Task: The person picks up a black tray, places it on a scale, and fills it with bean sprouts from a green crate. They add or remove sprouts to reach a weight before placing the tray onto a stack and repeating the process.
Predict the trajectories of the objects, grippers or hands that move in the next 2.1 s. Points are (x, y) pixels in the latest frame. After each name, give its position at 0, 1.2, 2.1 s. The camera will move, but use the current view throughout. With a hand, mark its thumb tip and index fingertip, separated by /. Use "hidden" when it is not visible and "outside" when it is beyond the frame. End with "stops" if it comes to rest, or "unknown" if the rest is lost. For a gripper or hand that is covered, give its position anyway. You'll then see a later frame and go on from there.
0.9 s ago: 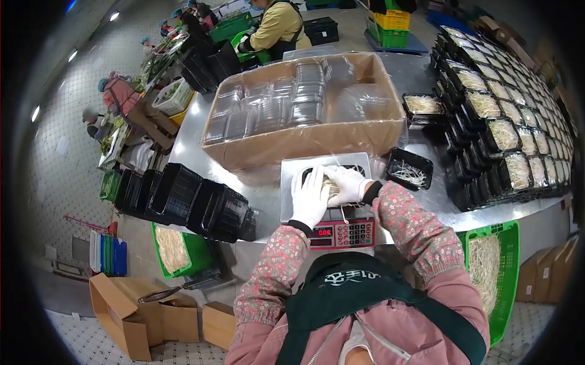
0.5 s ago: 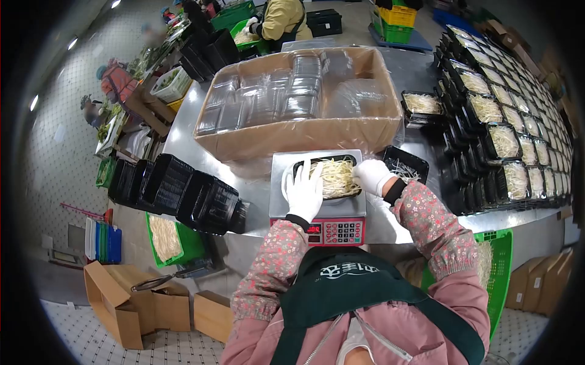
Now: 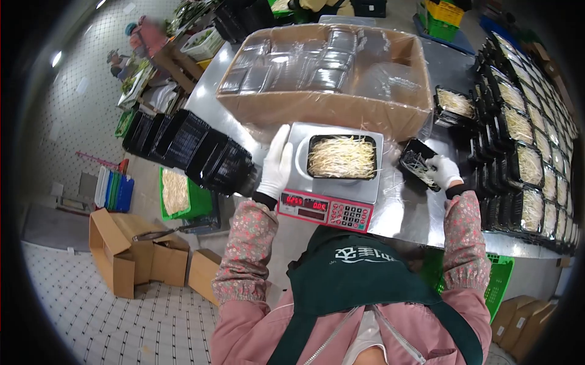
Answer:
small bunch of bean sprouts: (424, 166) (399, 155) (348, 135)
left hand: (289, 146)/(286, 129) (337, 160)/(339, 143) (347, 157)/(346, 139)
right hand: (428, 174)/(429, 163) (404, 152)/(407, 153) (349, 130)/(350, 119)

